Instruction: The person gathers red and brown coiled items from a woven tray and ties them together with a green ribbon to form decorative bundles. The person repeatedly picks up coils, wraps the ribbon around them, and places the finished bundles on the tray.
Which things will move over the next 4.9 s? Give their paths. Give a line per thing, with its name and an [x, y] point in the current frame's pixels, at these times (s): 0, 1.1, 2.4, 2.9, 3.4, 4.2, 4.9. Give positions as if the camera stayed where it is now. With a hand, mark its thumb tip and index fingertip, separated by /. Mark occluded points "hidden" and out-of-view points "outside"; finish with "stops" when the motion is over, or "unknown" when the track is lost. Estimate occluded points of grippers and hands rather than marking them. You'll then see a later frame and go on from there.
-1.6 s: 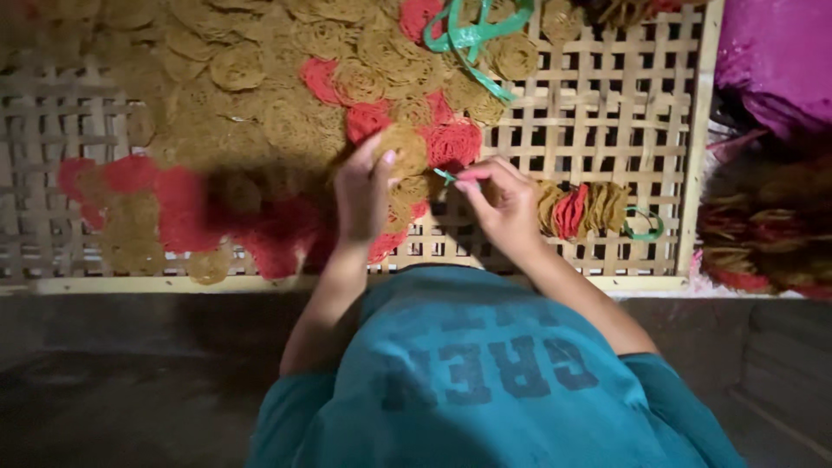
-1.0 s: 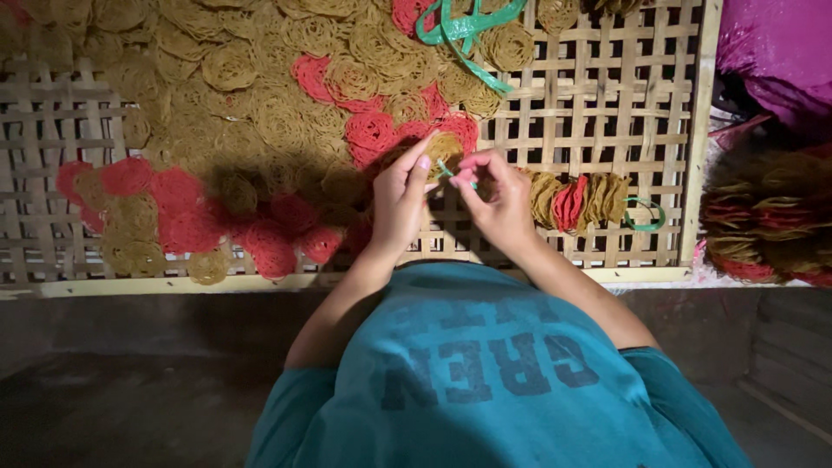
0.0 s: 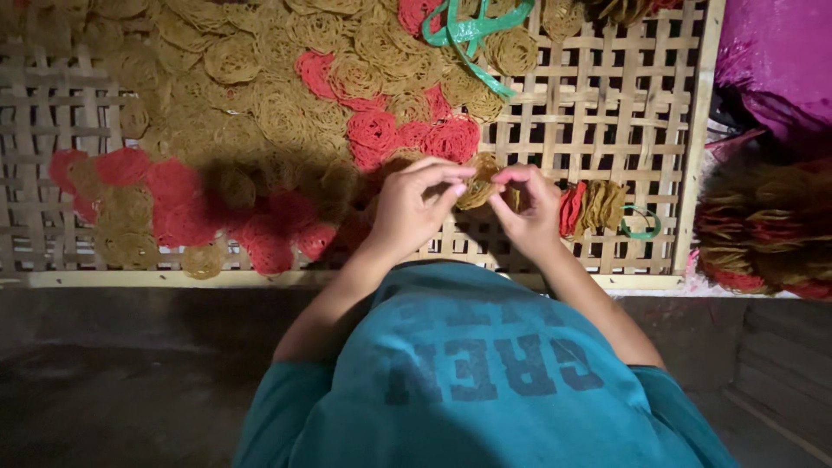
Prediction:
brown coil: hidden hidden [457, 166] [457, 193] hidden hidden hidden
left hand: [461, 187]/[470, 172] [473, 182]/[473, 182] [447, 187]/[450, 162] [451, 186]/[459, 178] [474, 181]/[485, 176] [418, 155]/[427, 146] [442, 168]/[441, 151]
right hand: [486, 192]/[500, 179] [484, 200]/[487, 182] [467, 176]/[473, 173] [467, 189]/[468, 173] [491, 187]/[486, 177] [464, 172]/[468, 169] [463, 174]/[466, 168]

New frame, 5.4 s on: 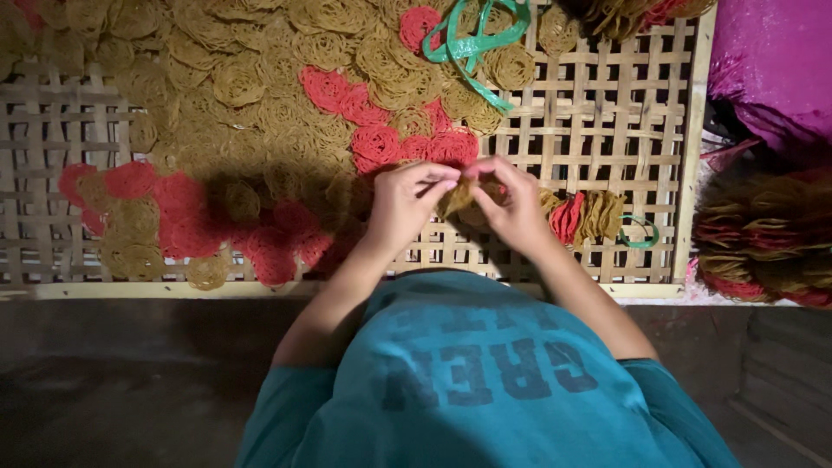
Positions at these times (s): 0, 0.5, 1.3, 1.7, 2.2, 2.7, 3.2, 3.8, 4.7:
brown coil: [458, 194] [470, 211] hidden hidden hidden hidden hidden hidden hidden
brown coil: hidden hidden hidden hidden hidden [416, 83] [449, 160] [457, 181] [472, 189]
left hand: [452, 182]/[456, 171] [467, 187]/[472, 172] [462, 199]/[454, 190] [463, 197]/[459, 197] [457, 171]/[454, 168] [395, 84]/[392, 75] [435, 158]/[437, 157] [443, 179]/[454, 175] [409, 87]/[404, 52]
right hand: [472, 188]/[468, 176] [490, 200]/[481, 179] [470, 210]/[471, 184] [469, 208]/[470, 184] [480, 185]/[475, 182] [492, 164]/[493, 158] [470, 168]/[474, 166] [469, 176]/[478, 163] [492, 177]/[480, 178]

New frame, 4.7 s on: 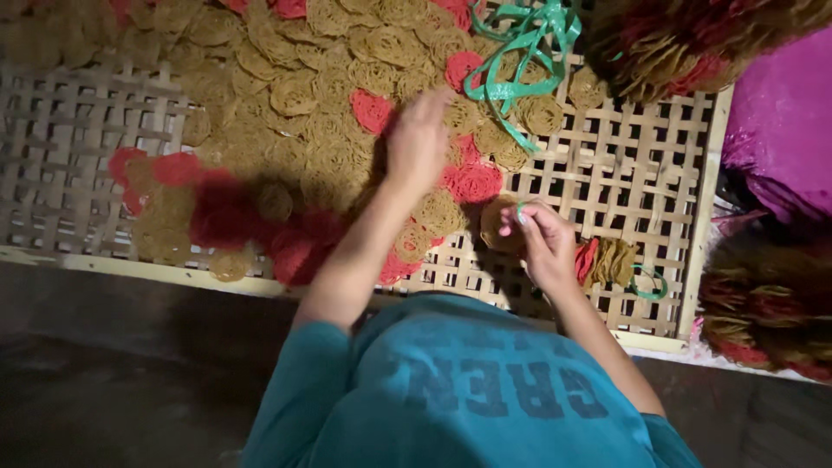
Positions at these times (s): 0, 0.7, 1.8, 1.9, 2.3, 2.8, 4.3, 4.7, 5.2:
brown coil: hidden [465, 183] [506, 208] [506, 213] [507, 232] hidden hidden hidden hidden
red coil: [411, 167] [411, 167] [411, 167] [411, 167] [427, 162] [468, 197] hidden hidden hidden
red coil: hidden hidden hidden hidden hidden [408, 176] [453, 191] [470, 202] [473, 218]
left hand: [450, 121]/[451, 89] [447, 179]/[461, 178] [496, 216]/[507, 210] [496, 215]/[507, 208] [416, 173]/[415, 160] [457, 199]/[460, 188] [433, 192]/[442, 180] [462, 216]/[466, 198] [467, 215]/[467, 209]
right hand: [519, 213]/[507, 213] [495, 206]/[495, 203] [526, 224]/[526, 207] [517, 221]/[516, 212] [516, 216]/[512, 210] [489, 210]/[490, 204] [486, 216]/[487, 215] [483, 212]/[490, 208] [481, 219]/[490, 201]

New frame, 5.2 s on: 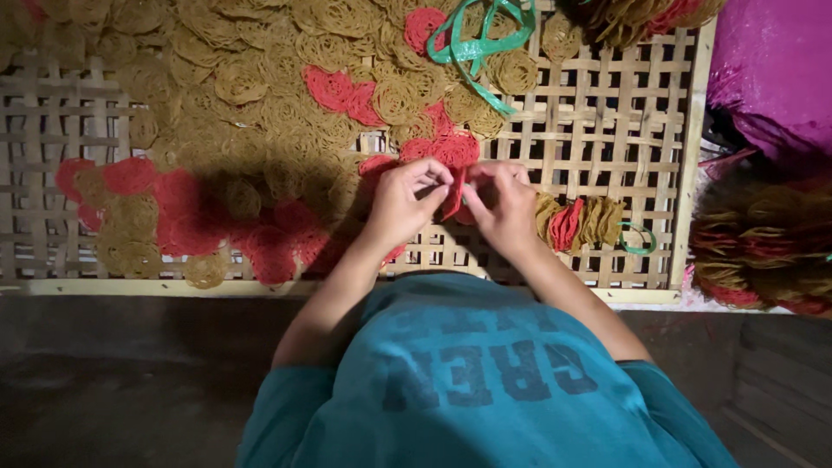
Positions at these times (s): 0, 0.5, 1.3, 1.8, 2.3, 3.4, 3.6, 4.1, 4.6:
red coil: [377, 168] [377, 168] [432, 164] [453, 176] [464, 180] [472, 196] [466, 199] [473, 195] [462, 196]
left hand: [449, 188]/[449, 182] [488, 191]/[475, 176] [421, 177]/[416, 155] [449, 189]/[453, 164] [453, 196]/[461, 172] [443, 180]/[443, 175] [443, 179]/[452, 173] [464, 203]/[458, 179] [457, 196]/[459, 180]
right hand: [464, 191]/[471, 171] [491, 198]/[490, 188] [461, 185]/[463, 182] [465, 183]/[473, 184] [469, 184]/[472, 183] [502, 202]/[486, 192] [503, 207]/[485, 195] [486, 204]/[491, 178] [483, 205]/[476, 176]

